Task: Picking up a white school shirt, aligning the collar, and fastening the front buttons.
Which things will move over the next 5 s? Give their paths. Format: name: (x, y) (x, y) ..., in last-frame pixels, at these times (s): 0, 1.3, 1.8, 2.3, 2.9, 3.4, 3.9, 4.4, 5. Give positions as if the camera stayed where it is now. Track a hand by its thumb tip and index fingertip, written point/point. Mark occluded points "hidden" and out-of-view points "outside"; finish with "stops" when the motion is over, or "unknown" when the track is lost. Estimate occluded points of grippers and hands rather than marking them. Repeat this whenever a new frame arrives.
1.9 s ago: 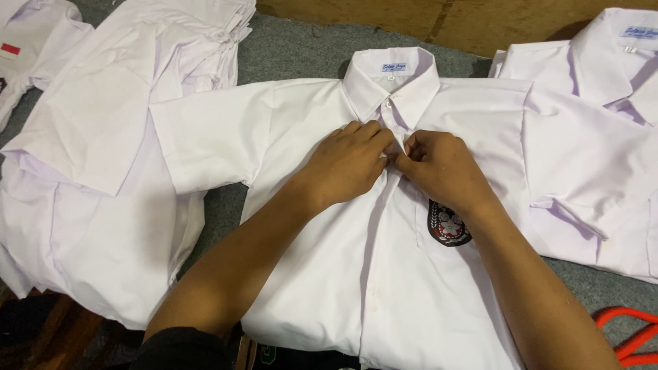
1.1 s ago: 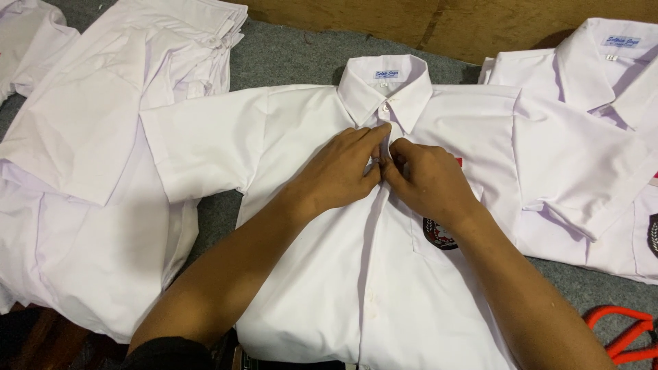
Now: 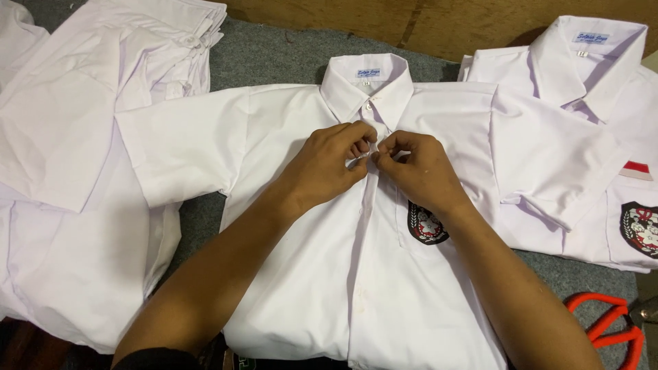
left hand: (360, 161)/(371, 143) (355, 162)/(368, 131) (360, 156)/(355, 125) (355, 153)/(346, 116) (356, 155)/(346, 113) (361, 158)/(347, 119) (359, 161)/(344, 121) (365, 162)/(353, 144) (357, 155)/(351, 130)
right hand: (378, 154)/(379, 158) (384, 158)/(374, 157) (370, 164)/(368, 152) (368, 166)/(368, 152) (372, 163)/(370, 155) (370, 169)/(371, 156) (367, 172)/(368, 156) (365, 167)/(368, 156) (368, 164)/(367, 149)

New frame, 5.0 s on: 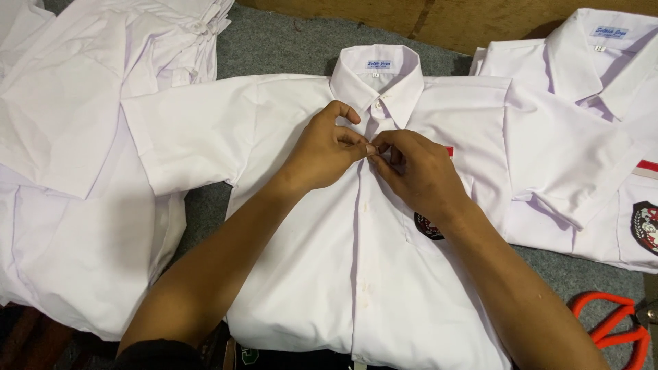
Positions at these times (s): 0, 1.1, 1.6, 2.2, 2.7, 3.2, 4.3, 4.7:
left hand: (365, 148)/(360, 123) (366, 148)/(360, 125) (364, 148)/(356, 120) (367, 147)/(356, 115) (365, 160)/(361, 126) (363, 164)/(366, 145) (363, 205)/(348, 213) (373, 232)/(361, 243)
right hand: (376, 158)/(375, 143) (380, 157)/(378, 144) (378, 158)/(376, 146) (374, 160)/(377, 149) (376, 153)/(376, 148) (384, 142)/(383, 137) (396, 129)/(395, 96) (377, 104)/(380, 99)

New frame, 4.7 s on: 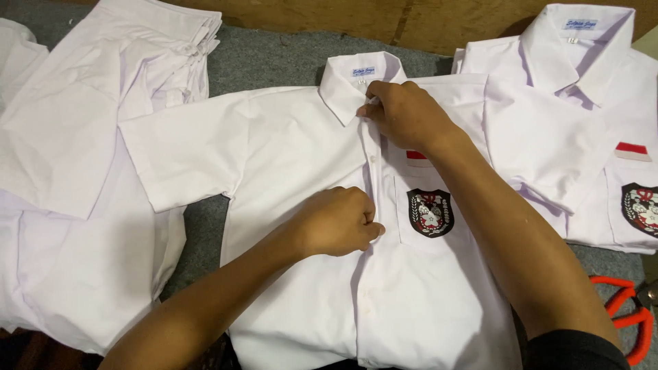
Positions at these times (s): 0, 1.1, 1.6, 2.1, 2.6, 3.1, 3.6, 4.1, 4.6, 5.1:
left hand: (371, 232)/(360, 243) (389, 241)/(351, 250) (414, 335)/(368, 342) (369, 260)/(347, 261) (350, 180)/(370, 168) (359, 212)/(361, 199) (362, 202)/(357, 211) (362, 199)/(367, 205) (361, 201)/(362, 193) (358, 204)/(360, 187)
right hand: (366, 108)/(369, 103) (353, 97)/(364, 98) (354, 99)/(369, 87) (361, 209)/(385, 202) (357, 210)/(380, 205) (386, 209)/(391, 212) (389, 196)/(404, 204) (385, 201)/(382, 211) (373, 202)/(384, 205) (379, 206)/(375, 209)

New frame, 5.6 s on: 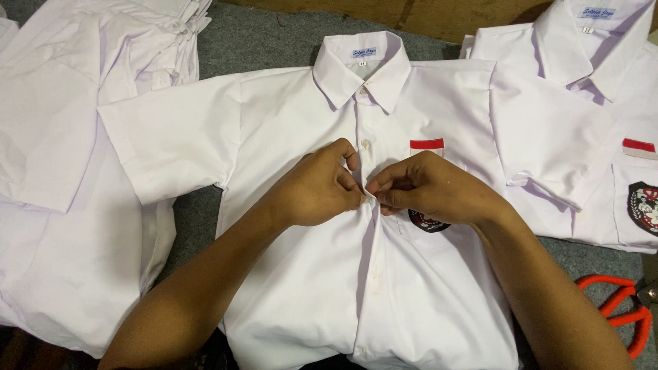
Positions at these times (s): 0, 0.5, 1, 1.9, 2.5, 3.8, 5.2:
left hand: (358, 201)/(358, 178) (368, 197)/(360, 171) (362, 201)/(364, 165) (360, 200)/(367, 162) (360, 194)/(366, 153) (357, 204)/(366, 148) (358, 224)/(345, 196)
right hand: (382, 198)/(371, 197) (382, 201)/(370, 199) (373, 210)/(370, 191) (373, 207)/(370, 190) (370, 215)/(371, 201) (369, 211)/(365, 204) (357, 98)/(365, 95)

